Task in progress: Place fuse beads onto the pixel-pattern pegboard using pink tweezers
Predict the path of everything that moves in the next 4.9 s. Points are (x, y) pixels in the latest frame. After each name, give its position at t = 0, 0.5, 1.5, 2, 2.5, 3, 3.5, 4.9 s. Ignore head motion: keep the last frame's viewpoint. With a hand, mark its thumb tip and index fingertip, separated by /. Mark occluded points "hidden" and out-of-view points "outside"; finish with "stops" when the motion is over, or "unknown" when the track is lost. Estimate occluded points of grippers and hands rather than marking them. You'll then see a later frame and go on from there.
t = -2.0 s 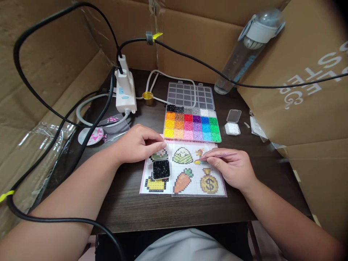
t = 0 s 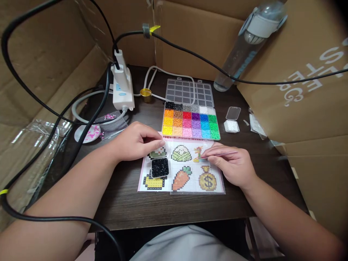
pink tweezers: (219, 154) (218, 154) (224, 124) (222, 155) (220, 157) (220, 157) (218, 137) (220, 157)
right hand: (208, 157)/(203, 156) (207, 157)/(203, 158) (209, 128)/(205, 127) (211, 156)/(207, 157) (209, 159)/(204, 158) (208, 159)/(204, 158) (203, 137)/(200, 139) (210, 158)/(205, 159)

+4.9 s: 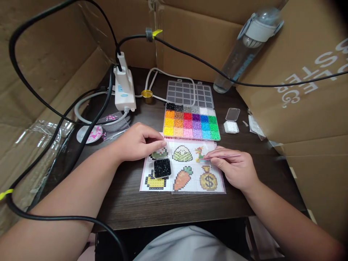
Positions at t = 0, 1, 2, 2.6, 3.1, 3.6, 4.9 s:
pink tweezers: (221, 157) (204, 121) (221, 155) (220, 152) (184, 126) (225, 151) (222, 150)
right hand: (210, 158)/(206, 159) (191, 124)/(187, 126) (211, 156)/(207, 156) (211, 151)/(207, 154) (177, 125)/(175, 126) (213, 153)/(208, 153) (212, 153)/(208, 155)

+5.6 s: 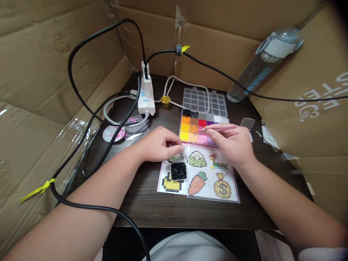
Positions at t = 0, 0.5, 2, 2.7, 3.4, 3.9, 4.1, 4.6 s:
pink tweezers: (216, 129) (239, 156) (229, 127) (240, 162) (239, 163) (220, 131) (207, 129) (244, 167)
right hand: (205, 130)/(203, 132) (229, 157)/(225, 160) (215, 128)/(211, 128) (229, 163)/(225, 164) (228, 163)/(224, 164) (209, 132)/(205, 133) (200, 128)/(197, 128) (232, 166)/(228, 165)

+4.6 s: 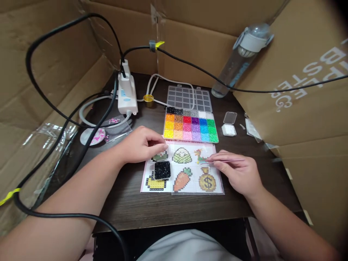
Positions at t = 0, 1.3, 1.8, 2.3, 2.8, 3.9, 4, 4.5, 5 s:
pink tweezers: (225, 161) (222, 159) (222, 158) (221, 157) (223, 157) (210, 123) (199, 119) (218, 134) (222, 156)
right hand: (214, 161)/(210, 160) (212, 160)/(207, 160) (212, 160)/(207, 160) (210, 159)/(205, 158) (212, 159)/(207, 159) (198, 125)/(194, 126) (186, 120)/(182, 123) (207, 136)/(202, 136) (213, 157)/(208, 158)

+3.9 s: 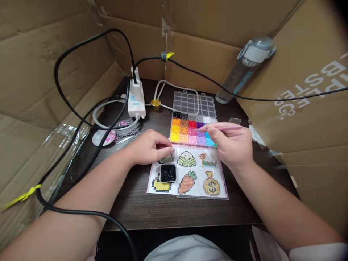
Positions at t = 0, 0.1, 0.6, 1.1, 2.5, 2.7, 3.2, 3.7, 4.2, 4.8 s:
pink tweezers: (217, 128) (206, 124) (225, 139) (228, 160) (221, 132) (195, 132) (225, 129) (221, 132) (197, 132) (229, 166)
right hand: (206, 129)/(202, 131) (194, 125)/(191, 127) (213, 140)/(209, 140) (219, 161)/(214, 162) (209, 134)/(206, 135) (190, 130)/(187, 130) (215, 130)/(210, 133) (212, 129)/(208, 135) (188, 130)/(186, 136) (216, 162)/(214, 158)

